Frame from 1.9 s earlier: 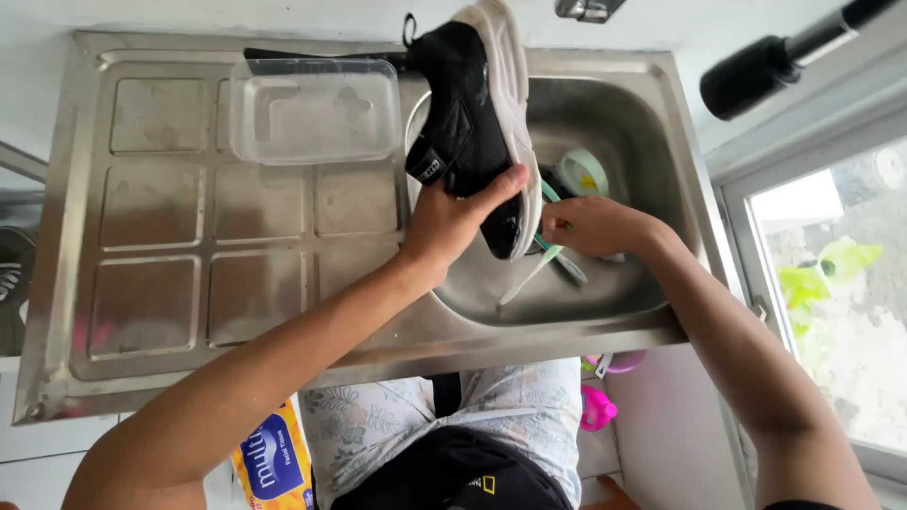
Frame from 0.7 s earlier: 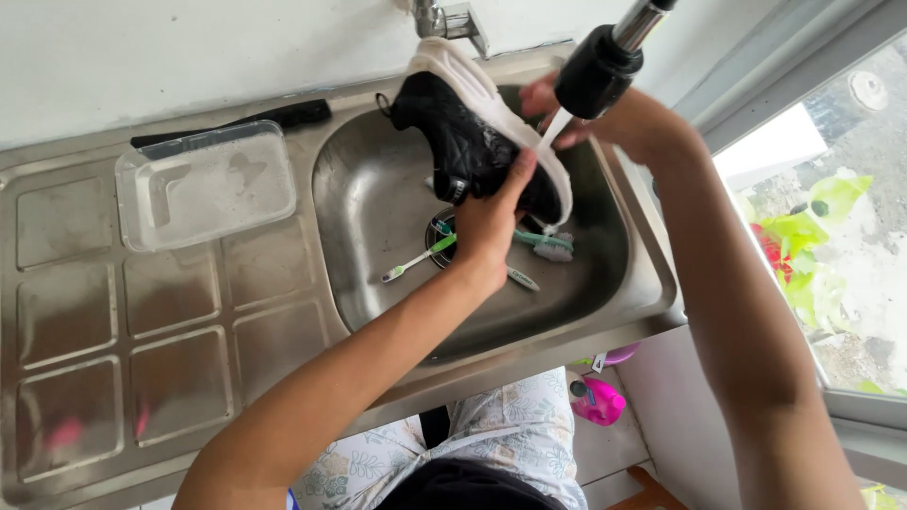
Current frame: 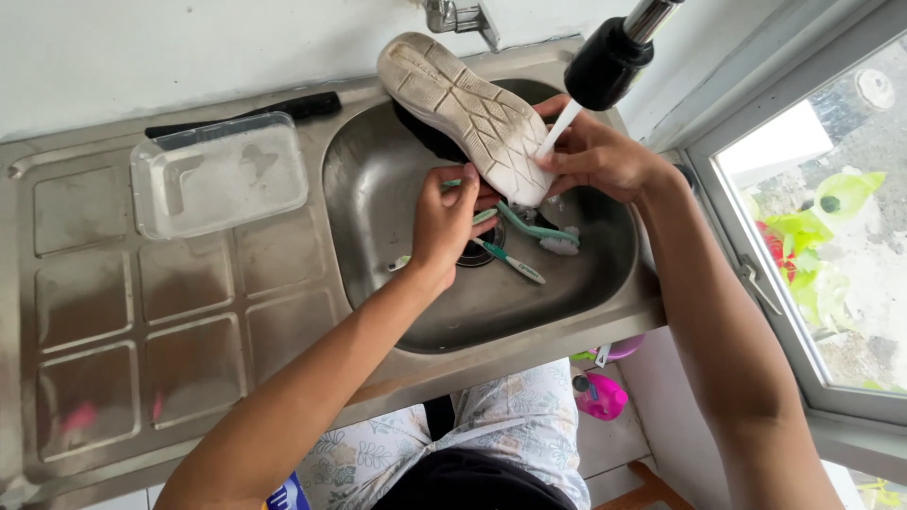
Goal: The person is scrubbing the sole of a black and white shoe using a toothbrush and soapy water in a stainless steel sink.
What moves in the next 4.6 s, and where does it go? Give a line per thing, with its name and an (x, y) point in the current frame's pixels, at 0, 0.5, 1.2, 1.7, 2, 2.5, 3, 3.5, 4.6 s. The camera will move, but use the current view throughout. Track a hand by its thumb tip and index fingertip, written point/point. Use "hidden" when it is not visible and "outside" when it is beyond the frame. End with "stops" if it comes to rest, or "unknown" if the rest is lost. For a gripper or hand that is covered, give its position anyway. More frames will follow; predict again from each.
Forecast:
black sneaker with white sole: (465, 116) (466, 121) (485, 151) (487, 227) (477, 237) (467, 243) (388, 240) (376, 247) (376, 257)
white and light green toothbrush: (402, 262) (402, 262) (402, 262) (402, 262) (402, 262) (402, 262) (402, 262) (455, 208) (413, 182)
chrome faucet lever: (486, 27) (486, 27) (486, 27) (486, 27) (486, 27) (478, 17) (448, 19) stops
left hand: (472, 163)/(468, 172) (504, 183)/(466, 162) (526, 190)/(505, 241) (501, 204)/(495, 157) (480, 218)/(481, 173) (464, 235)/(484, 191) (387, 223)/(394, 164) (363, 192)/(386, 165) (357, 241)/(396, 190)
right hand: (539, 159)/(531, 116) (545, 152)/(528, 126) (564, 129)/(532, 106) (535, 135)/(525, 139) (543, 91)/(521, 99) (527, 13)/(507, 0) (485, 254)/(500, 235) (494, 249)/(501, 228) (462, 202)/(464, 191)

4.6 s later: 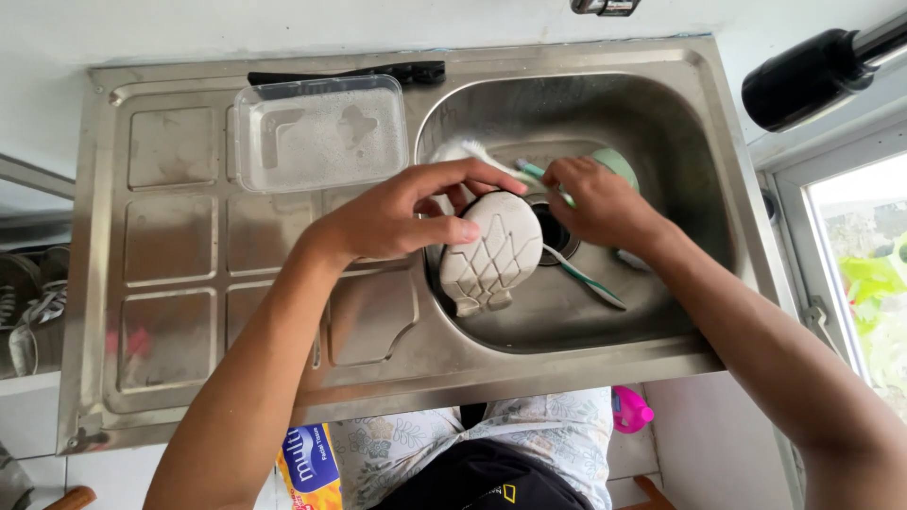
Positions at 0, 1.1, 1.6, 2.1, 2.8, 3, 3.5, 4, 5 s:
black sneaker with white sole: (490, 252) (478, 254) (468, 256) (483, 247) (488, 236) (494, 232) (494, 244) (486, 249) (486, 248)
white and light green toothbrush: (522, 174) (449, 135) (336, 116) (506, 176) (526, 165) (597, 136) hidden (490, 124) hidden
left hand: (480, 235)/(520, 184) (464, 238)/(503, 180) (455, 246)/(508, 189) (487, 218)/(512, 168) (498, 193)/(511, 150) (502, 197)/(502, 150) (489, 254)/(510, 178) (479, 244)/(497, 181) (478, 247)/(499, 181)
right hand: (548, 198)/(552, 187) (552, 123)/(551, 115) (437, 92)/(435, 95) (583, 141)/(587, 139) (566, 171)/(570, 176) (579, 151)/(584, 156) (562, 173)/(565, 179) (521, 207)/(531, 215) (526, 199)/(543, 212)

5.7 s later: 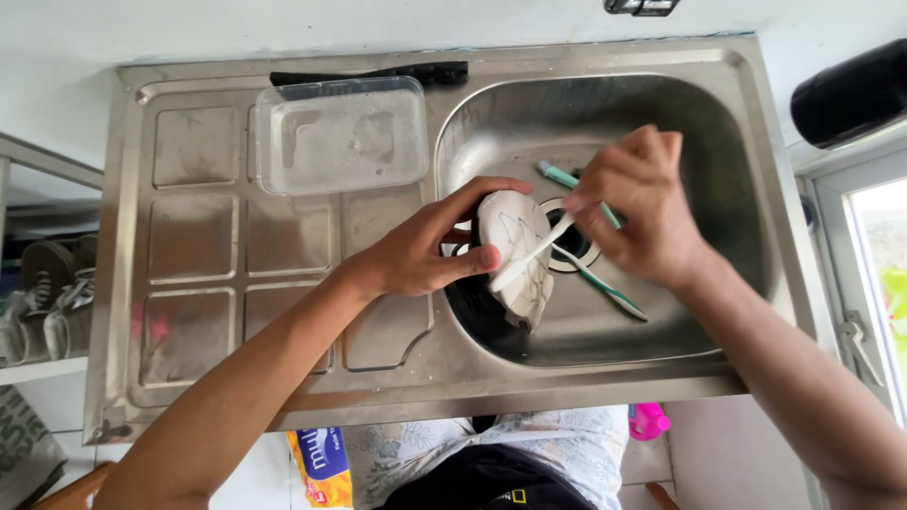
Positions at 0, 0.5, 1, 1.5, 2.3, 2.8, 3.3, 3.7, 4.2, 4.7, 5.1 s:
black sneaker with white sole: (510, 261) (510, 261) (516, 263) (516, 263) (537, 257) stops
white and light green toothbrush: (558, 228) (558, 227) (559, 228) (561, 218) (611, 180) (596, 188) (615, 159) (581, 194) (592, 187) (622, 145) (617, 162)
left hand: (505, 253)/(527, 182) (504, 254)/(525, 183) (505, 261)/(528, 188) (505, 250)/(533, 187) (532, 208)/(569, 172) (537, 195)/(569, 164) (535, 200)/(571, 166) (531, 201)/(563, 169) (532, 199)/(567, 168) (529, 199)/(560, 165) (523, 195)/(553, 166)
right hand: (561, 206)/(582, 213) (560, 205)/(577, 212) (560, 205)/(579, 213) (562, 193)/(583, 204) (629, 135)/(654, 159) (616, 144)/(646, 163) (630, 91)/(663, 124) (574, 145)/(621, 167) (607, 133)/(631, 156) (650, 88)/(670, 115) (640, 99)/(653, 124)

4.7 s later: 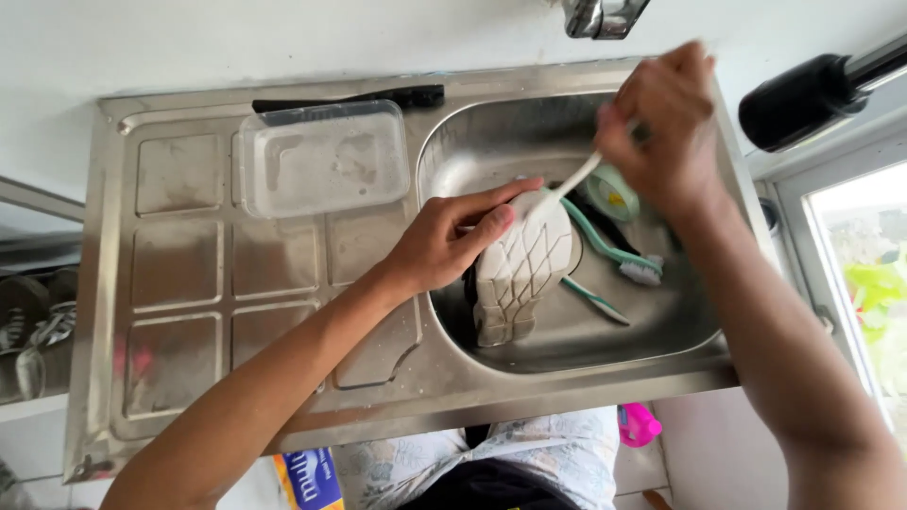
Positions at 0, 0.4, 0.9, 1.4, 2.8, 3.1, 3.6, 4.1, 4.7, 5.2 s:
black sneaker with white sole: (519, 265) (515, 265) (514, 267) (514, 268) (502, 305) (495, 306) (496, 308) (502, 309) (502, 301) (513, 264)
white and light green toothbrush: (591, 163) (587, 178) (559, 209) (576, 190) (554, 206) (535, 233) (528, 227) (531, 223) (539, 235) (593, 184)
left hand: (507, 216)/(535, 183) (501, 212)/(529, 184) (499, 209)/(527, 180) (499, 211)/(526, 180) (471, 313)/(497, 243) (467, 322)/(495, 256) (463, 321)/(489, 253) (466, 319)/(498, 253) (469, 289)/(493, 237) (524, 200)/(546, 181)
right hand: (613, 110)/(632, 134) (604, 120)/(618, 142) (558, 162)/(594, 183) (592, 135)/(610, 150) (556, 153)/(580, 169) (524, 178)/(553, 199) (519, 172)/(549, 196) (536, 173)/(553, 193) (528, 186)/(562, 211) (602, 129)/(634, 153)

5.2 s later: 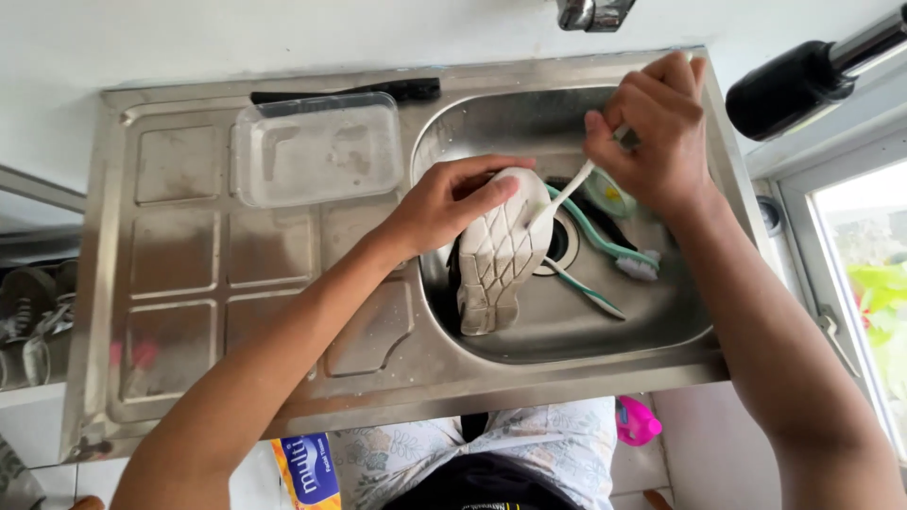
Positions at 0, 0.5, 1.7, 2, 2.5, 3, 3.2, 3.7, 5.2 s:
white and light green toothbrush: (584, 171) (569, 182) (607, 147) (594, 153) (559, 195) (585, 167) (587, 158) (574, 180) (555, 195)
left hand: (511, 185)/(535, 168) (501, 185)/(525, 165) (508, 186)/(534, 160) (507, 186)/(534, 162) (505, 183)/(536, 157) (501, 186)/(532, 164) (496, 185)/(529, 163) (492, 193)/(521, 167) (491, 225)/(509, 177)
right hand: (594, 115)/(625, 140) (583, 130)/(602, 155) (624, 92)/(649, 125) (601, 97)/(631, 123) (552, 145)/(585, 169) (593, 114)/(620, 140) (592, 104)/(621, 129) (569, 132)/(603, 154) (553, 187)/(567, 178)

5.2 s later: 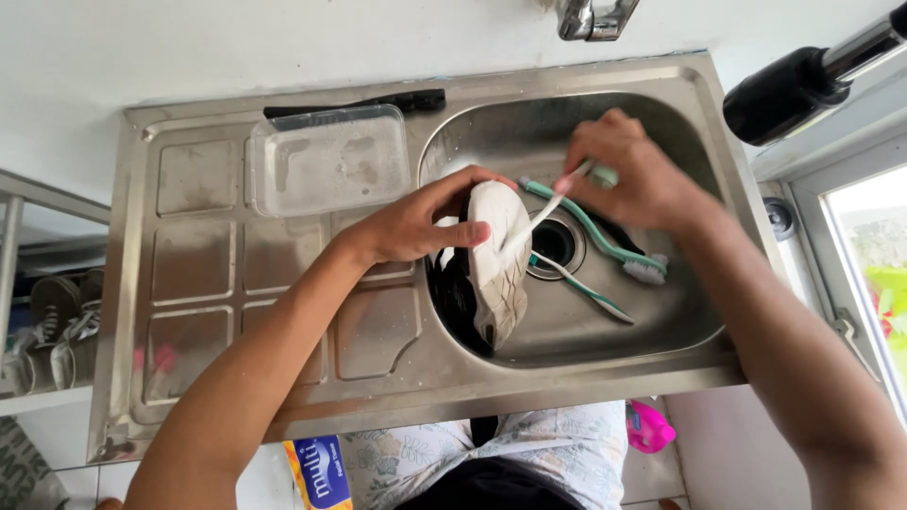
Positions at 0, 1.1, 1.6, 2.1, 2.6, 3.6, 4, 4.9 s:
white and light green toothbrush: (557, 200) (527, 223) (526, 225) (515, 237) (518, 238) (527, 222) (533, 218) (540, 204)
right hand: (555, 192)/(568, 183) (528, 206)/(553, 209) (519, 209)/(546, 210) (512, 216)/(537, 220) (517, 222)/(543, 221) (528, 201)/(555, 207) (535, 200)/(559, 209) (544, 189)/(564, 192)

